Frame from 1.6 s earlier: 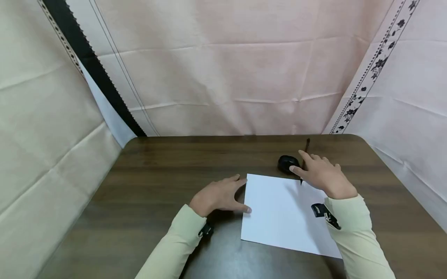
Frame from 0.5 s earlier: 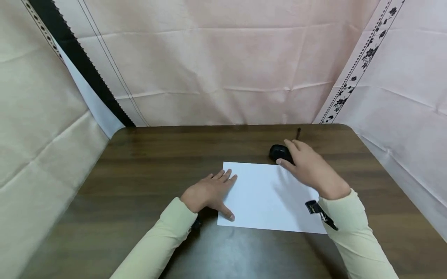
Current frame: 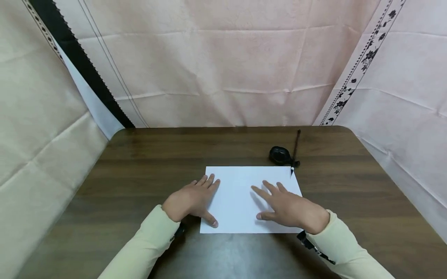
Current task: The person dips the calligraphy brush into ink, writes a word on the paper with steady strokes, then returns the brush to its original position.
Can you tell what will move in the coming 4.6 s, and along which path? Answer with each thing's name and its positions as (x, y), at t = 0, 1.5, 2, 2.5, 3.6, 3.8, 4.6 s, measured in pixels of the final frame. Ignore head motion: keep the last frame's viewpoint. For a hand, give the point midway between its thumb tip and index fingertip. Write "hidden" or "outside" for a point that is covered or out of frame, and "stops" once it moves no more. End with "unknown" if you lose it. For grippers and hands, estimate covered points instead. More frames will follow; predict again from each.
white sheet of paper: (254, 198) (229, 194) stops
dark calligraphy brush: (295, 151) (295, 151) (293, 149) (296, 147) (304, 120) (301, 116) (283, 120)
left hand: (217, 202) (195, 200) unknown
right hand: (253, 201) (300, 133) (295, 148) (295, 146) (300, 125) (296, 122) (282, 128)

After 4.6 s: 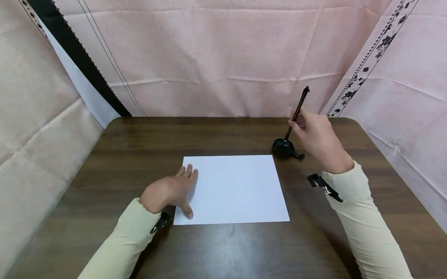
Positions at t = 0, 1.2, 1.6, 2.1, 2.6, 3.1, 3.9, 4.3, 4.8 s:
white sheet of paper: (230, 188) (242, 193) (247, 194) (256, 192) stops
dark calligraphy brush: (297, 114) (306, 109) (309, 105) (297, 111) (261, 132) (240, 146) (235, 153) (234, 154) (239, 149)
right hand: (288, 121) (301, 115) (299, 108) (278, 118) (247, 139) (230, 152) (226, 160) (225, 162) (229, 156)

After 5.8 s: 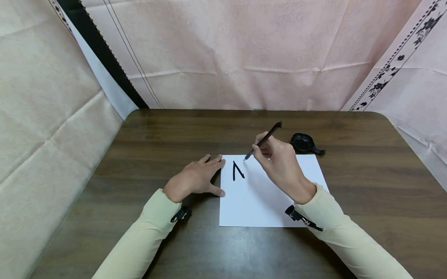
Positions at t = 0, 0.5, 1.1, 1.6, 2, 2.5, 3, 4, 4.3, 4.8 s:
dark calligraphy brush: (263, 142) (263, 143) (259, 147) (263, 143) (270, 144) (272, 148) stops
right hand: (253, 147) (253, 148) (252, 154) (253, 146) (259, 147) (260, 152) (260, 153) (261, 155) (263, 158) (266, 156)

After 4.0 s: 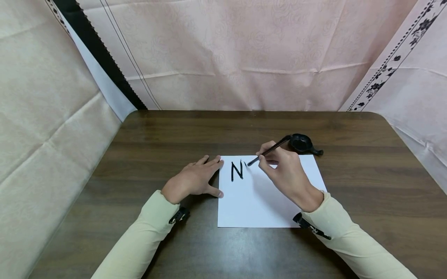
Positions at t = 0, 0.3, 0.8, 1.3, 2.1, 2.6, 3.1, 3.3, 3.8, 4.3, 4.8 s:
white sheet of paper: (272, 190) (272, 190) (272, 190) (272, 190) (272, 190) (272, 190) (272, 190) (272, 190) (273, 191) (267, 193) (262, 193)
dark calligraphy brush: (268, 151) (269, 152) (271, 150) (276, 145) (279, 143) (276, 147) (274, 151) (284, 143) (301, 132) (291, 137) (285, 138)
right hand: (259, 156) (261, 159) (264, 157) (268, 148) (270, 148) (268, 153) (268, 160) (274, 152) (284, 139) (276, 146) (272, 147)

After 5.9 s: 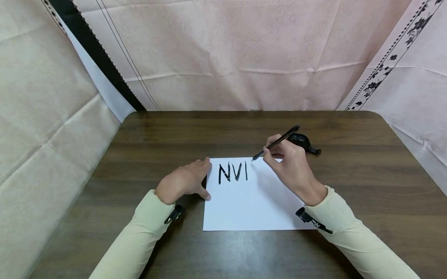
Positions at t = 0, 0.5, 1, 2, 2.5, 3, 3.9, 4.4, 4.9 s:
dark calligraphy brush: (275, 143) (275, 144) (275, 143) (272, 145) (273, 145) (271, 147) (274, 144) (278, 143) (265, 154)
right hand: (264, 149) (263, 150) (263, 149) (263, 151) (262, 151) (263, 156) (265, 150) (270, 150) (259, 163)

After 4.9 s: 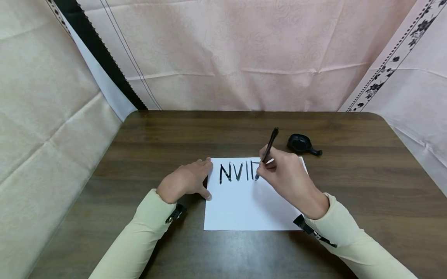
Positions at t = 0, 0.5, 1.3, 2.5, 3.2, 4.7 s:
dark calligraphy brush: (267, 154) (285, 139) (286, 138) (293, 138) (297, 132) (296, 133)
right hand: (261, 163) (276, 147) (278, 144) (286, 147) (288, 141) (287, 143)

